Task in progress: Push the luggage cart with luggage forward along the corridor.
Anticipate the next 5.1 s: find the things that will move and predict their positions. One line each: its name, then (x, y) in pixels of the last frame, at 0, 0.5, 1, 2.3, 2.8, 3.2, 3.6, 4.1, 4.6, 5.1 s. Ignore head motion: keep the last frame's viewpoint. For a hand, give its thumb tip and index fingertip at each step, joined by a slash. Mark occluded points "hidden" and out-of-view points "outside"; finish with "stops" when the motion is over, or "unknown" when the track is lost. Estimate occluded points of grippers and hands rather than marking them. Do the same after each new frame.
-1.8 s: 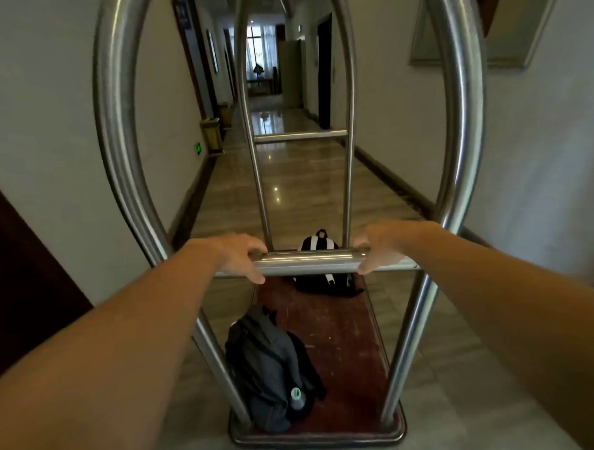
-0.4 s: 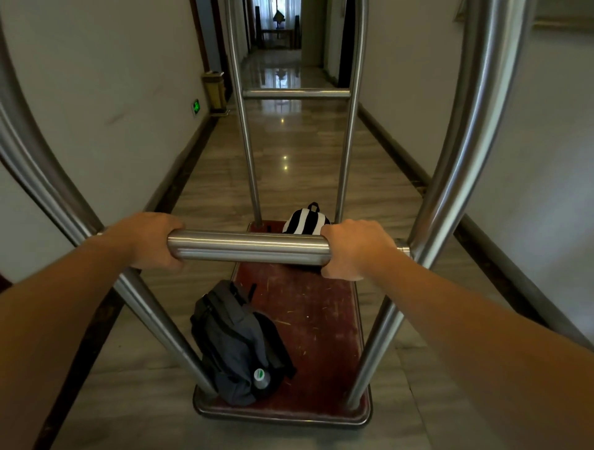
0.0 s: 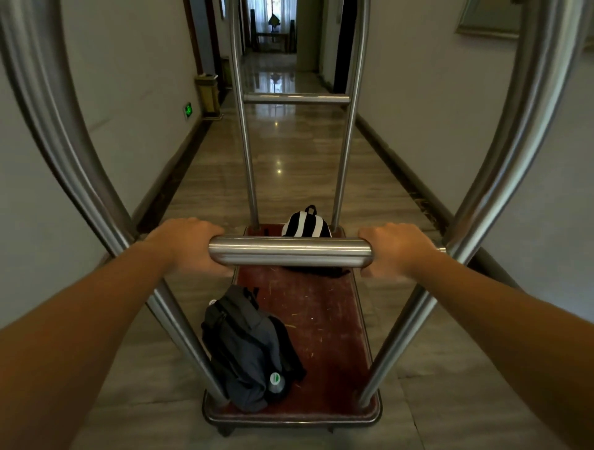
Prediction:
steel luggage cart with red deck: (295, 251) (325, 194) (347, 152) (307, 101) (303, 87) (290, 81) (277, 76) (271, 69) (266, 64) (259, 61)
left hand: (234, 273)/(221, 252) (287, 206)/(284, 193) (317, 163)/(309, 156) (290, 105)/(284, 101) (289, 92)/(283, 90) (278, 84)/(273, 82) (265, 78)/(260, 77) (259, 72)/(255, 69) (255, 66)/(252, 64) (249, 62)/(246, 60)
right hand: (359, 273)/(361, 251) (376, 203)/(378, 190) (383, 158)/(384, 149) (331, 104)/(331, 101) (323, 89)/(323, 87) (310, 84)/(311, 81) (295, 78)/(296, 75) (285, 71)/(287, 68) (280, 66)/(281, 65) (272, 63)/(273, 61)

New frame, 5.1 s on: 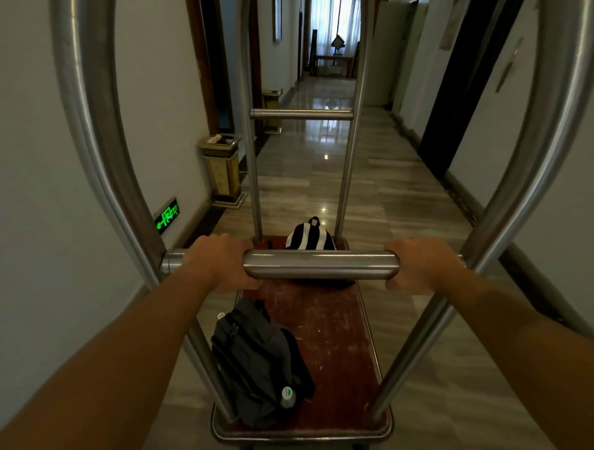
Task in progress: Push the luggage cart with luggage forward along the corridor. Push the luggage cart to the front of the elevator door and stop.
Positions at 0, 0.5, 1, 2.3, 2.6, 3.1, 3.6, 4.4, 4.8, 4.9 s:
steel luggage cart with red deck: (317, 264) (323, 183) (324, 151) (277, 107) (278, 102) (278, 93) (278, 87) (286, 81) stops
left hand: (262, 278)/(251, 258) (289, 192)/(279, 184) (299, 156)/(290, 152) (258, 110)/(256, 108) (263, 105)/(260, 101) (263, 95)/(262, 93) (265, 87)/(264, 86) (275, 80)/(274, 79) stops
right hand: (384, 275)/(386, 261) (367, 194)/(369, 184) (356, 156)/(358, 150) (295, 114)/(299, 110) (295, 104)/(299, 103) (292, 98)/(296, 96) (288, 91)/(293, 89) (295, 84)/(298, 82) (293, 81)/(296, 79) (293, 81)/(295, 78)

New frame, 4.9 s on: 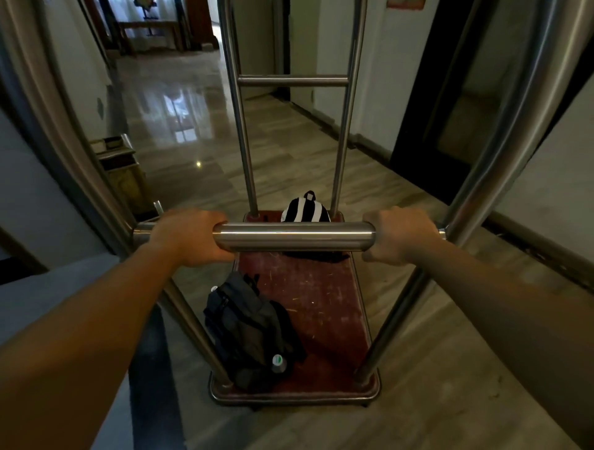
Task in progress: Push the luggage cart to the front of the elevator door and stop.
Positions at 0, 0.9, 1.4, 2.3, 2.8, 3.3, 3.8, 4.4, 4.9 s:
steel luggage cart with red deck: (293, 237) (210, 154) (174, 130) (171, 98) (169, 84) (182, 78) (217, 70) (256, 65) (285, 60)
left hand: (241, 252)/(227, 233) (174, 155)/(171, 145) (148, 132)/(151, 124) (156, 98)/(158, 91) (159, 84)/(165, 80) (175, 76)/(184, 74) (210, 69)/(215, 67) (250, 64)/(253, 59) (279, 59)/(284, 57)
right hand: (362, 257)/(366, 235) (243, 169)/(254, 160) (197, 148)/(207, 138) (178, 112)/(184, 104) (168, 91)/(178, 90) (179, 83)/(188, 82) (215, 76)/(223, 75) (256, 72)/(262, 70) (284, 67)/(289, 64)

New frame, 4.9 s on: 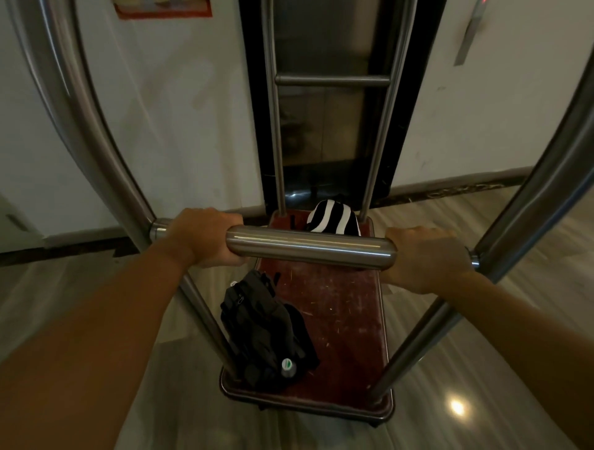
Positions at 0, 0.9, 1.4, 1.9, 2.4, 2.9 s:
steel luggage cart with red deck: (313, 247) (343, 163) (371, 139) (393, 127) (421, 117) (430, 113)
left hand: (248, 256)/(240, 236) (301, 172)/(292, 160) (339, 147)/(329, 140) (372, 136)/(362, 128) (403, 127)/(391, 121) (410, 125)/(395, 120)
right hand: (370, 269)/(386, 250) (388, 175)/(391, 164) (412, 144)/(414, 138) (437, 133)/(440, 122) (456, 119)/(454, 112) (463, 115)/(459, 109)

